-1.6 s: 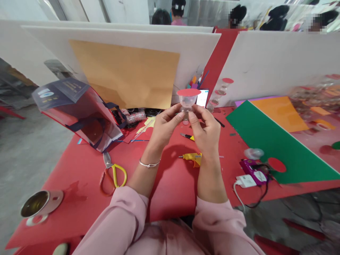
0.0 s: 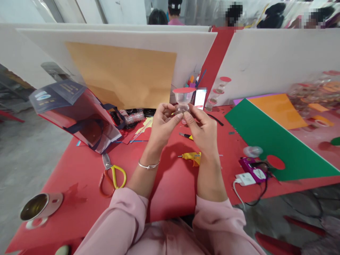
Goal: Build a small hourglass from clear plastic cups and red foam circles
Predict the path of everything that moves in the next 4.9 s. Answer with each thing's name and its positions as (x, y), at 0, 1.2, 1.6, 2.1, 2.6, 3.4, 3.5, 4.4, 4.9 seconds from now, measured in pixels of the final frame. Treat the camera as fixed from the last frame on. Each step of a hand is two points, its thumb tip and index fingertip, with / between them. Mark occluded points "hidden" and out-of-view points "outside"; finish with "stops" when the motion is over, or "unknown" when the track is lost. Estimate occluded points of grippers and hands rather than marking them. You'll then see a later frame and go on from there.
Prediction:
left hand: (184, 114)/(176, 109) (184, 113)/(185, 116) stops

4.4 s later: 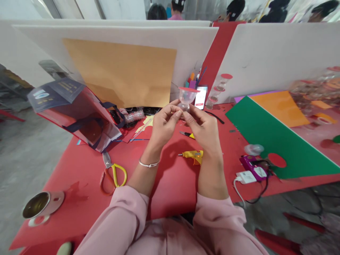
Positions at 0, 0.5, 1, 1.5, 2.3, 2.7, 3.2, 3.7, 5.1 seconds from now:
clear plastic cup hourglass with red foam ends: (185, 103) (186, 104) (186, 104) (191, 104) (186, 111) (166, 104) (177, 108) (176, 107) (191, 113)
left hand: (184, 111)/(182, 115) (184, 111)/(183, 114) (183, 110)/(180, 107) (185, 112)/(181, 103) (185, 123)/(181, 104) (177, 108)/(170, 101) (187, 112)/(180, 106) (185, 112)/(179, 106) (193, 124)/(192, 108)
right hand: (184, 114)/(182, 103) (185, 113)/(182, 103) (185, 113)/(184, 102) (188, 112)/(188, 100) (179, 124)/(178, 110) (191, 123)/(182, 103) (195, 118)/(185, 112) (191, 116)/(184, 111) (189, 113)/(197, 96)

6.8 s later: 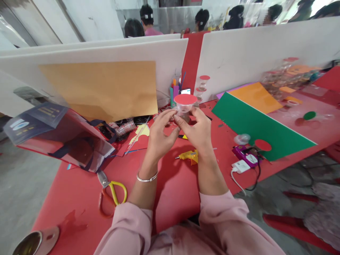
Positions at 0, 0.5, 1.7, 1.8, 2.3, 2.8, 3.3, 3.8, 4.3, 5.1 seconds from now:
clear plastic cup hourglass with red foam ends: (184, 111) (184, 111) (164, 117) (165, 116) (166, 117) (167, 115) (167, 118) (167, 116) (167, 114) (169, 112)
left hand: (178, 128)/(179, 112) (176, 124)/(179, 115) (173, 117)/(166, 113) (175, 118)/(167, 113) (171, 118)/(167, 114) (172, 117)/(165, 114) (177, 122)/(168, 114) stops
right hand: (174, 116)/(179, 109) (175, 115)/(181, 107) (167, 125)/(166, 110) (169, 124)/(167, 111) (169, 127)/(164, 110) (168, 125)/(167, 109) (171, 124)/(168, 110) (170, 124)/(168, 107) (168, 125)/(168, 105) (170, 124)/(170, 104)

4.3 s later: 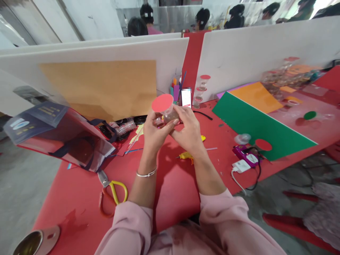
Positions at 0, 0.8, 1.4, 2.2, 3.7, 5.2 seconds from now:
clear plastic cup hourglass with red foam ends: (167, 113) (170, 111) (170, 113) (170, 114) (178, 121) (178, 120)
left hand: (177, 121)/(167, 111) (176, 120)/(169, 111) (178, 121)/(169, 112) (175, 120)/(168, 111) (182, 127)/(181, 120) (181, 125)/(181, 118)
right hand: (169, 124)/(169, 105) (170, 124)/(171, 104) (172, 124)/(171, 106) (169, 124)/(168, 115) (173, 121)/(183, 98) (174, 121)/(186, 93)

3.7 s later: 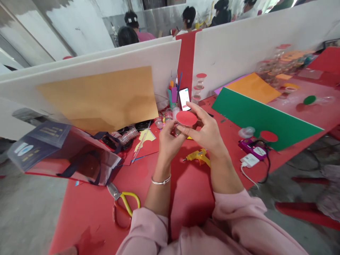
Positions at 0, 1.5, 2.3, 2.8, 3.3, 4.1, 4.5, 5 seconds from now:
left hand: (187, 130)/(185, 123) (186, 129)/(184, 122) (185, 129)/(184, 123) (184, 128)/(183, 121) (186, 128)/(184, 121) (187, 128)/(184, 120) (188, 128)/(183, 118) (176, 119)/(174, 114)
right hand: (179, 127)/(185, 102) (180, 127)/(188, 97) (177, 127)/(187, 97) (177, 128)/(186, 97) (178, 127)/(187, 98) (178, 126)/(186, 98) (181, 121)/(180, 113) (189, 108)/(178, 119)

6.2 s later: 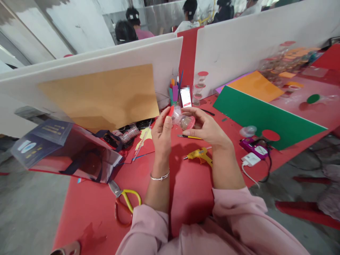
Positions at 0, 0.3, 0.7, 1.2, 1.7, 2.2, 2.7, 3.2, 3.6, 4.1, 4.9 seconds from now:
clear plastic cup hourglass with red foam ends: (181, 118) (182, 114) (192, 115) (180, 110) (177, 109) (179, 110) (178, 110) (180, 112) (181, 114) (179, 126) (183, 180)
left hand: (169, 117)/(170, 108) (173, 117)/(168, 108) (194, 129)/(185, 117) (187, 125)/(179, 113) (186, 125)/(179, 112) (189, 126)/(178, 113) (186, 124)/(173, 112) (183, 122)/(173, 113) (183, 122)/(171, 113) (181, 137)/(170, 128) (179, 189)/(176, 174)
right hand: (183, 134)/(182, 110) (191, 116)/(193, 101) (203, 106)/(201, 102) (202, 114)/(199, 92) (201, 114)/(191, 98) (202, 113)/(192, 99) (197, 115)/(190, 102) (183, 121)/(182, 109) (182, 125)/(185, 104) (179, 136)/(180, 110) (190, 184)/(179, 156)

